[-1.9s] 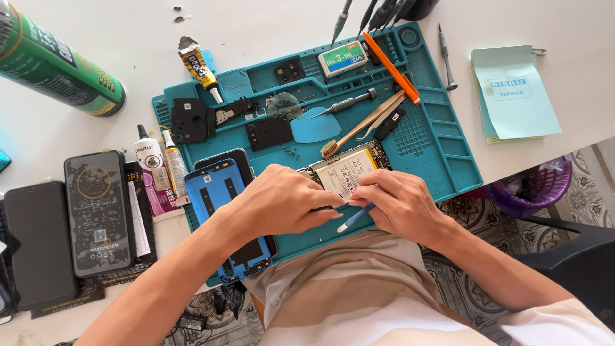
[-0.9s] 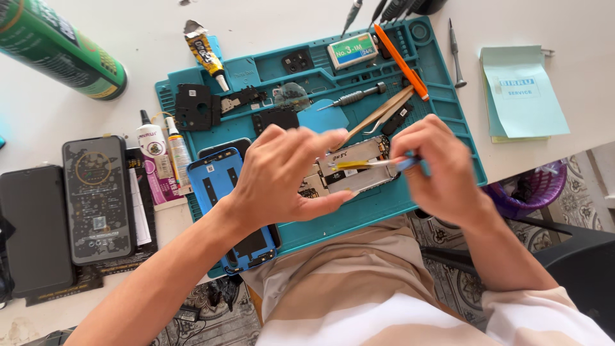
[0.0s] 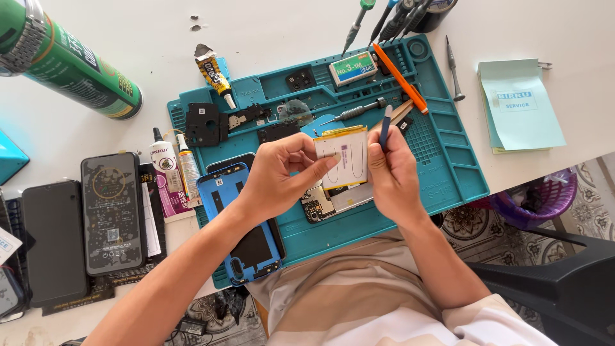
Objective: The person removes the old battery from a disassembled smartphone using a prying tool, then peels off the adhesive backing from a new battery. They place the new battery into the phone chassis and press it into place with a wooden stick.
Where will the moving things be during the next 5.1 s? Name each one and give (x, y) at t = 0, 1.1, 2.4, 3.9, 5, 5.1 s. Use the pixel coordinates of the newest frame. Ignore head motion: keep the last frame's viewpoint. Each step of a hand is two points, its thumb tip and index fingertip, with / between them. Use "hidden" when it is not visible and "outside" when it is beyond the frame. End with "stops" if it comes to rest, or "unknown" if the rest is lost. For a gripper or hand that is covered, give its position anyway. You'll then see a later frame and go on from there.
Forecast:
white phone battery with yellow edges: (342, 158) (343, 160) (317, 180) (329, 193) (329, 198) (331, 192)
blue prying tool with metal tip: (385, 129) (407, 155) (372, 202) (396, 230) (395, 230) (396, 235)
left hand: (332, 163)/(326, 164) (325, 161)/(322, 159) (322, 189)/(329, 177) (328, 184)/(331, 163) (332, 194)/(341, 165) (333, 193)/(339, 150)
right hand: (372, 143)/(369, 149) (380, 159)/(382, 157) (338, 186)/(348, 167) (363, 204)/(358, 189) (345, 203)/(355, 192) (355, 197)/(359, 191)

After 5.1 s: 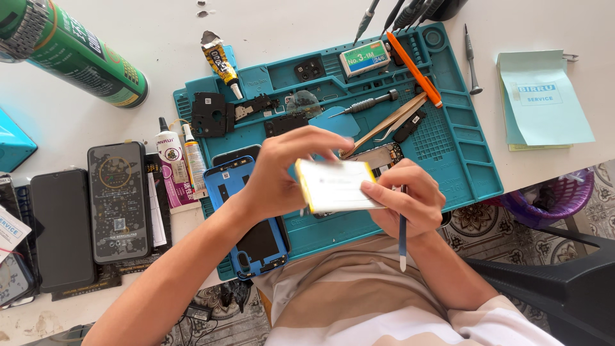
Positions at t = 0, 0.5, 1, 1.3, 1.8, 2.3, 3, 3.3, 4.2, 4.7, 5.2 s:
white phone battery with yellow edges: (338, 185) (340, 151) (345, 131) (344, 131) (345, 131) (343, 131) (346, 129) (345, 131) (356, 147) (377, 146) (373, 148)
blue prying tool with metal tip: (403, 232) (386, 194) (357, 202) (358, 203) (356, 204) (352, 187) (365, 175) (362, 172) (451, 144) (478, 155) (471, 142)
left hand: (339, 188)/(347, 143) (321, 138)/(350, 157) (321, 132)/(348, 147) (321, 132)/(352, 148) (320, 133)/(351, 149) (328, 137)/(351, 151) (345, 168)/(358, 152) (343, 171)/(356, 153) (338, 194)/(365, 151) (339, 172)/(356, 170) (341, 177)/(359, 171)
right hand: (362, 192)/(367, 186) (385, 162)/(371, 142) (334, 179)/(339, 164) (340, 177)/(342, 168) (341, 180)/(341, 171) (344, 173)/(349, 166) (358, 170)/(354, 163) (357, 167)/(355, 166) (388, 151)/(404, 124) (412, 152)/(431, 133) (421, 146)/(425, 136)

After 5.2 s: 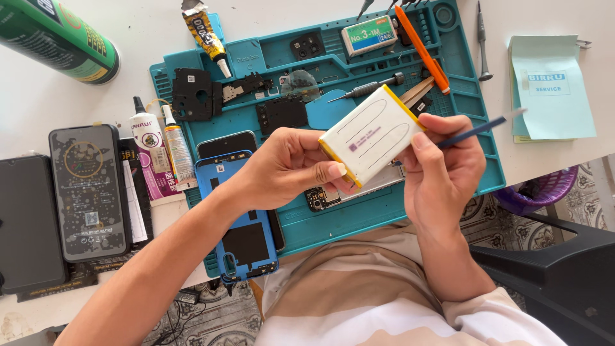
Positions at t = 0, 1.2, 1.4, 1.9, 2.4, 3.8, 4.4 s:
white phone battery with yellow edges: (372, 136) (345, 137) (345, 138) (346, 149) (347, 152) (348, 156) (351, 162)
blue prying tool with metal tip: (475, 132) (381, 203) (365, 214) (376, 222) (367, 228) (367, 228) (394, 204)
left hand: (338, 166)/(356, 160) (346, 163)/(347, 168) (344, 167)/(346, 169) (344, 172)/(348, 175) (346, 174)/(350, 175) (351, 181)/(353, 181) (348, 183)/(347, 181)
right hand: (422, 135)/(427, 124) (357, 171)/(359, 162) (358, 170)/(362, 168) (361, 181)/(364, 170) (363, 177)/(366, 173) (369, 189)/(369, 177) (374, 171)/(373, 167)

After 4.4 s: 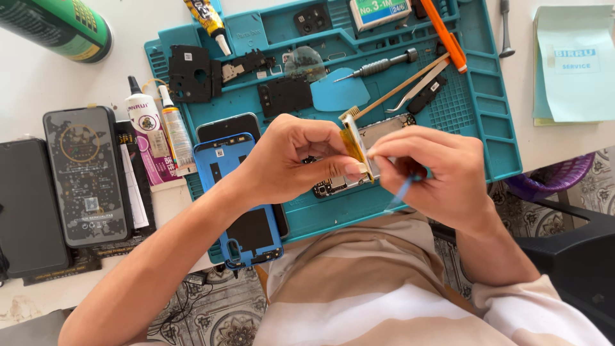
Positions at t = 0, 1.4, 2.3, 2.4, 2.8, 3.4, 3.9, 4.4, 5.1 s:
white phone battery with yellow edges: (357, 146) (358, 124) (354, 135) (353, 135) (356, 133) (351, 138) (346, 143) (346, 151) (337, 146)
blue prying tool with metal tip: (402, 190) (356, 197) (393, 200) (381, 203) (385, 206) (420, 154) (409, 169) (400, 166) (382, 148)
left hand: (354, 169)/(354, 166) (362, 159)/(365, 155) (360, 163)/(364, 160) (361, 162)/(364, 159) (362, 168)/(363, 164) (352, 173)/(355, 169) (346, 173)/(345, 171) (343, 183)/(337, 182) (336, 167)/(334, 170)
right hand: (381, 156)/(380, 152) (383, 180)/(388, 172) (384, 171)/(381, 156) (390, 182)/(384, 163) (393, 187)/(392, 171) (380, 165)/(382, 165) (365, 175)/(373, 169) (362, 174)/(370, 174) (356, 154)/(358, 165)

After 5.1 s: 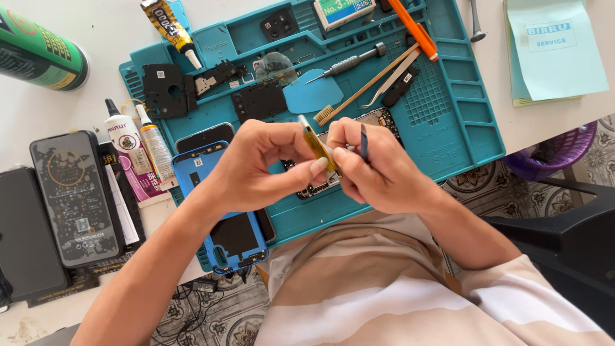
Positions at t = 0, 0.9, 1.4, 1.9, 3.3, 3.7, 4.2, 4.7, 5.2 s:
white phone battery with yellow edges: (319, 146) (327, 76) (328, 66) (308, 58) (296, 77) (286, 111) (310, 156) (314, 164) (312, 137)
blue prying tool with metal tip: (364, 144) (325, 167) (329, 145) (328, 128) (346, 145) (349, 176) (364, 168) (343, 188) (402, 122)
left hand: (317, 167)/(317, 170) (322, 130)/(329, 123) (322, 115)/(332, 108) (308, 105)/(303, 92) (330, 156)/(269, 55) (317, 150)/(281, 80) (290, 208)/(325, 122) (303, 210)/(332, 124) (285, 153)/(322, 136)
right hand: (339, 152)/(342, 163) (350, 138)/(346, 120) (347, 132)/(348, 108) (322, 113)/(334, 103) (319, 119)/(325, 110) (306, 164)/(306, 146) (313, 156)/(308, 145) (305, 156)/(321, 139) (318, 139)/(347, 85)

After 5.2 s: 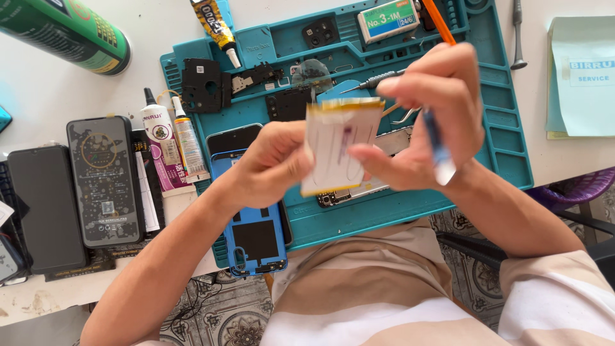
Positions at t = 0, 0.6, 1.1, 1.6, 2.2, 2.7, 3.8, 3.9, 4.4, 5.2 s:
white phone battery with yellow edges: (340, 146) (332, 128) (329, 131) (332, 136) (327, 133) (323, 133) (326, 101) (327, 103) (328, 119) (294, 97)
blue prying tool with metal tip: (435, 142) (427, 133) (431, 128) (452, 109) (427, 130) (381, 148) (417, 117) (414, 116) (424, 105) (361, 140)
left hand: (312, 160)/(349, 146) (323, 139)/(349, 122) (337, 143)/(352, 116) (344, 148)/(347, 107) (341, 148)/(332, 89) (341, 147)/(331, 77) (359, 142)/(287, 61) (349, 131)/(304, 75) (340, 132)/(325, 105) (304, 102)/(281, 87)
right hand: (346, 149)/(384, 99) (356, 118)/(370, 93) (366, 109)/(376, 97) (380, 111)/(381, 97) (363, 125)/(366, 105) (337, 129)/(339, 111) (359, 103)/(366, 68) (360, 99)/(365, 75) (364, 98)/(364, 96) (337, 114)/(338, 103)

